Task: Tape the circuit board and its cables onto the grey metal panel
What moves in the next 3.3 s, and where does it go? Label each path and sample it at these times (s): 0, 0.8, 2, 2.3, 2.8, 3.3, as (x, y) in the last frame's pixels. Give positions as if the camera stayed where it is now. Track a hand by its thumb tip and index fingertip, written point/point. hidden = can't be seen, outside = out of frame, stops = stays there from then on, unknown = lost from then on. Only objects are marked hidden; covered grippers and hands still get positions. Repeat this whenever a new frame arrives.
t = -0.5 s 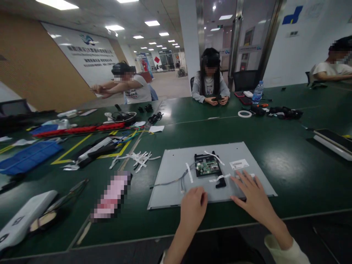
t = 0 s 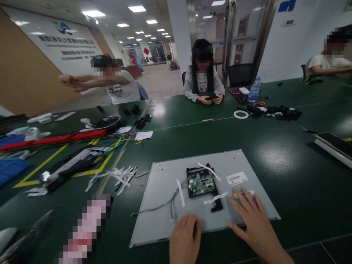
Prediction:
grey metal panel: (201, 193) (201, 193) (206, 196) (210, 188) (245, 168) (270, 168)
circuit board in black bracket with cables: (201, 184) (201, 184) (201, 184) (207, 182) (235, 157) (258, 154)
white tape strip: (180, 193) (180, 193) (180, 193) (187, 188) (217, 155) (239, 150)
white tape strip: (210, 170) (210, 170) (210, 170) (213, 167) (243, 148) hidden
left hand: (195, 220)/(198, 228) (197, 223)/(199, 230) (200, 233)/(202, 239) (202, 234)/(203, 241) (207, 240)/(208, 245) (209, 241)/(210, 245)
right hand: (232, 222)/(228, 198) (233, 223)/(230, 198) (220, 235)/(208, 205) (219, 220)/(212, 192) (232, 182)/(237, 163) (243, 170)/(254, 157)

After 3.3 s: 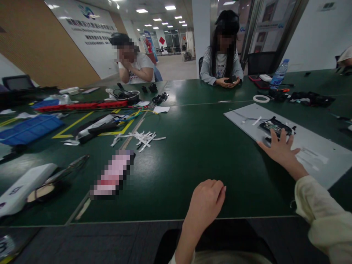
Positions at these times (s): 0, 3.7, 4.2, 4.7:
grey metal panel: (289, 141) (303, 132) stops
circuit board in black bracket with cables: (277, 128) (286, 120) (266, 125) (242, 131)
white tape strip: (257, 121) hidden hidden (218, 129)
left hand: (222, 188)/(222, 194) (221, 185)/(222, 190) (221, 185)/(222, 191) (220, 180)/(222, 185)
right hand: (259, 141)/(271, 131) (298, 122)/(305, 124) unknown

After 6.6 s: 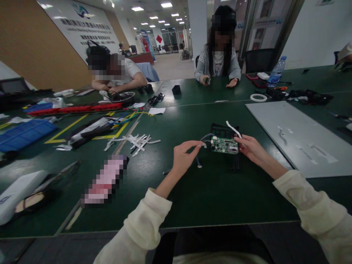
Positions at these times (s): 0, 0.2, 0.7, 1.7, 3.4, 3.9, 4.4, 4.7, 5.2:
circuit board in black bracket with cables: (224, 145) (224, 146) (226, 143) (224, 150) (215, 153) stops
white tape strip: (203, 144) (205, 147) (202, 150) (200, 148) (193, 146) stops
white tape strip: (282, 135) (282, 135) (282, 135) (282, 135) (282, 135) (284, 134) (265, 127) (247, 121) (209, 154)
white tape strip: (234, 129) (233, 130) (236, 128) (230, 132) (224, 142) stops
left hand: (199, 146)/(203, 144) (200, 147)/(203, 145) (201, 147)/(200, 143) (200, 145)/(198, 140) (195, 148)/(195, 151) (190, 146)/(190, 145) (191, 145)/(192, 145) (194, 140)/(196, 137) (208, 155)/(210, 155)
right hand: (235, 139)/(234, 137) (234, 139)/(233, 137) (236, 137)/(236, 136) (233, 142)/(231, 140) (250, 130)/(252, 121) (293, 128)/(293, 134) unknown

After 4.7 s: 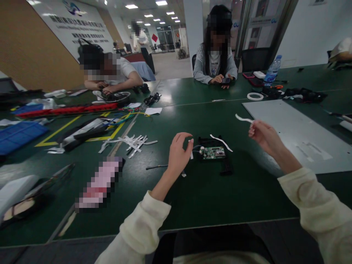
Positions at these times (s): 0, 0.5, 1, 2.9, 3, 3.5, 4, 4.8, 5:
grey metal panel: (294, 133) (294, 133) (294, 133) (296, 133) (296, 132) (291, 133) (283, 134) stops
circuit board in black bracket with cables: (213, 153) (213, 153) (213, 153) (214, 153) (214, 152) (214, 152) (211, 144) (190, 124) (183, 121)
white tape strip: (191, 153) (191, 153) (191, 153) (191, 153) (191, 153) (191, 153) (187, 143) (191, 150) (191, 148)
white tape strip: (245, 120) (208, 153) (200, 151) (200, 173) (200, 172) (200, 170) (195, 168) (176, 154) (173, 151)
white tape strip: (222, 142) (222, 142) hidden (222, 142) (223, 141) (223, 140) (220, 131) (195, 106) (188, 103)
left hand: (192, 140)/(193, 137) (207, 154)/(208, 154) (201, 153)/(204, 151) (209, 163)/(214, 152) (211, 164)/(214, 150) (209, 161)/(213, 152) (205, 157)/(209, 147) (189, 138)/(186, 127) (185, 135)/(180, 125)
right hand: (255, 124)/(254, 127) (214, 155)/(211, 155) (215, 153)/(207, 140) (258, 128)/(262, 124) (256, 129)/(259, 124) (247, 135)/(251, 125) (243, 140)/(246, 128) stops

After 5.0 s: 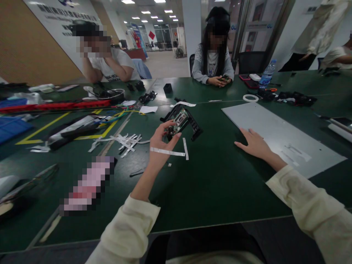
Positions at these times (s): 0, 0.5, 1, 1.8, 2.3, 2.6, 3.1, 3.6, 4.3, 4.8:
grey metal panel: (275, 136) (267, 138) (260, 145) (260, 145) (261, 142) (261, 142) (247, 148) (215, 154) (207, 157) (207, 157)
circuit board in black bracket with cables: (179, 121) (171, 118) (174, 123) (177, 126) (181, 128) (185, 132) (195, 136) (206, 149) (211, 149) (210, 146)
white tape strip: (185, 149) (185, 150) (185, 151) (244, 112) (279, 118) (272, 117) (251, 119) (220, 120) (224, 114) (229, 116)
white tape strip: (167, 152) (163, 150) (166, 154) (168, 156) (170, 157) (173, 158) (181, 165) (189, 172) (195, 165) (192, 159)
white tape strip: (184, 103) (178, 101) (178, 107) (180, 109) (185, 112) (189, 114) (202, 119) (215, 135) (219, 139) (218, 137)
left hand: (180, 135)/(176, 125) (174, 132)/(170, 122) (174, 137)/(171, 127) (176, 138)/(173, 128) (180, 140)/(177, 131) (183, 143)/(180, 132) (192, 148)/(192, 139) (201, 160)/(204, 150) (206, 157)/(211, 147) (204, 148)/(205, 138)
right hand: (236, 143)/(240, 129) (234, 153)/(232, 137) (193, 153)/(192, 147) (239, 120)/(241, 113) (266, 129)/(282, 117) (261, 130)/(275, 117) (248, 133)/(253, 118) (223, 132)/(221, 119) (224, 126)/(225, 113) (231, 122)/(227, 115)

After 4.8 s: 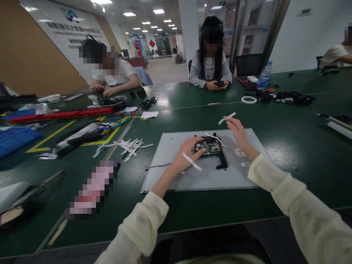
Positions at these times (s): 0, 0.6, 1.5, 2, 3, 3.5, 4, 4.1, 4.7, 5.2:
white tape strip: (227, 118) (227, 116) (224, 120) (224, 120) (226, 120) (223, 120) (220, 122) (220, 122) (222, 122) (226, 117)
white tape strip: (192, 161) (208, 148) (205, 152) stops
left hand: (203, 150)/(204, 140) (211, 138)/(215, 131) (212, 142)/(212, 132) (213, 143)/(213, 135) (213, 143)/(214, 137) (214, 142)/(217, 138) (211, 145)/(220, 141) (211, 145)/(219, 141) (210, 146)/(220, 142) (210, 143)/(219, 138)
right hand: (228, 124)/(225, 118) (220, 136)/(228, 115) (222, 142)/(224, 119) (224, 145)/(224, 120) (222, 137)/(225, 121) (222, 133)/(223, 119) (223, 137)/(220, 120) (223, 137)/(220, 120) (224, 137)/(223, 118) (225, 134)/(227, 115)

